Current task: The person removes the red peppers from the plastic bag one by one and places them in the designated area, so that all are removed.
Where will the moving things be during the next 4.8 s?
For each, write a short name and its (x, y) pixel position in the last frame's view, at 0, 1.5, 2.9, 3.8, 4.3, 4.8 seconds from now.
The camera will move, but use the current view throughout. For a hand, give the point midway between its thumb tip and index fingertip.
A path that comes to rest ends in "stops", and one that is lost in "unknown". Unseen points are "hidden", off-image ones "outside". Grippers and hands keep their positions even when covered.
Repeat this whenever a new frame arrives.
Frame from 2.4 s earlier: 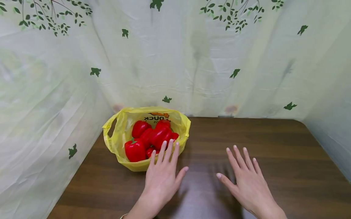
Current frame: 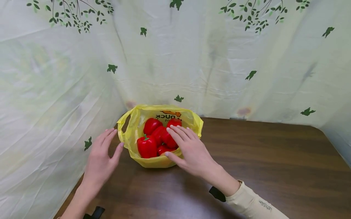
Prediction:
red bell pepper: (147, 147) (147, 147) (146, 153) (149, 144) (160, 140) (176, 134)
left hand: (115, 138) (119, 131) (121, 137) (120, 135) (121, 131) (122, 130)
right hand: (161, 141) (145, 136) (143, 152) (146, 143) (157, 139) (175, 132)

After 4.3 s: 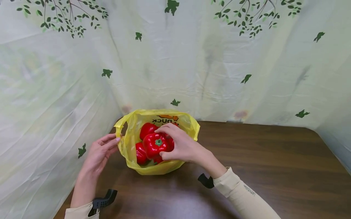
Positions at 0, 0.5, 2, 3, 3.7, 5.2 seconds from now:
red bell pepper: (156, 145) (173, 139) (226, 135) (223, 142) stops
right hand: (153, 144) (172, 137) (228, 134) (219, 140) (218, 138) (190, 134)

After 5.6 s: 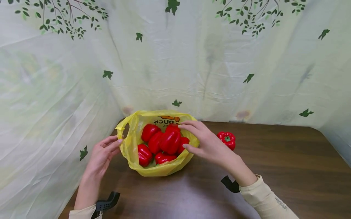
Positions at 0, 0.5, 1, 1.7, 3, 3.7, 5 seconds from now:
red bell pepper: (171, 141) (171, 141) (170, 143) (169, 144) (175, 141) (203, 132) (253, 138)
right hand: (176, 137) (167, 143) (165, 143) (163, 143) (173, 142) (202, 136) (251, 138)

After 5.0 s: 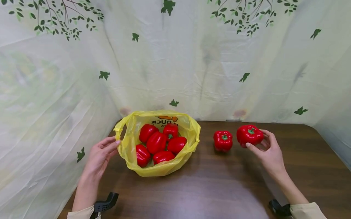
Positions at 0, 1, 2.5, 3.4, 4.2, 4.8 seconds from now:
red bell pepper: (250, 136) (244, 141) (240, 142) stops
right hand: (248, 137) (242, 140) (233, 137) (192, 141) (163, 139) (167, 143)

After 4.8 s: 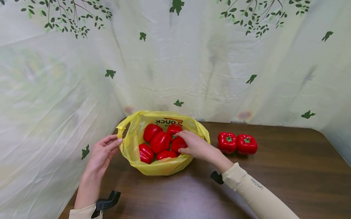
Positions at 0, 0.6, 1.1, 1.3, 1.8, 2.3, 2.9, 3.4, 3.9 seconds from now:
red bell pepper: (178, 144) (179, 145) (177, 143) (176, 143) (176, 139) (185, 140) (208, 137) (232, 136) (257, 135)
right hand: (172, 143) (174, 146) (173, 142) (172, 143) (173, 139) (179, 140) (201, 137) (225, 136) (249, 135)

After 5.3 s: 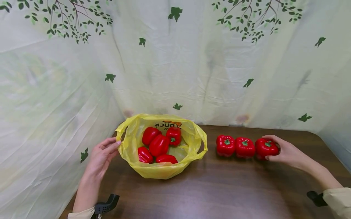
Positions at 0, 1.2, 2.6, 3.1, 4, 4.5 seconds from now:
right hand: (258, 148) (259, 142) (210, 144) (186, 145) (157, 155) (159, 160)

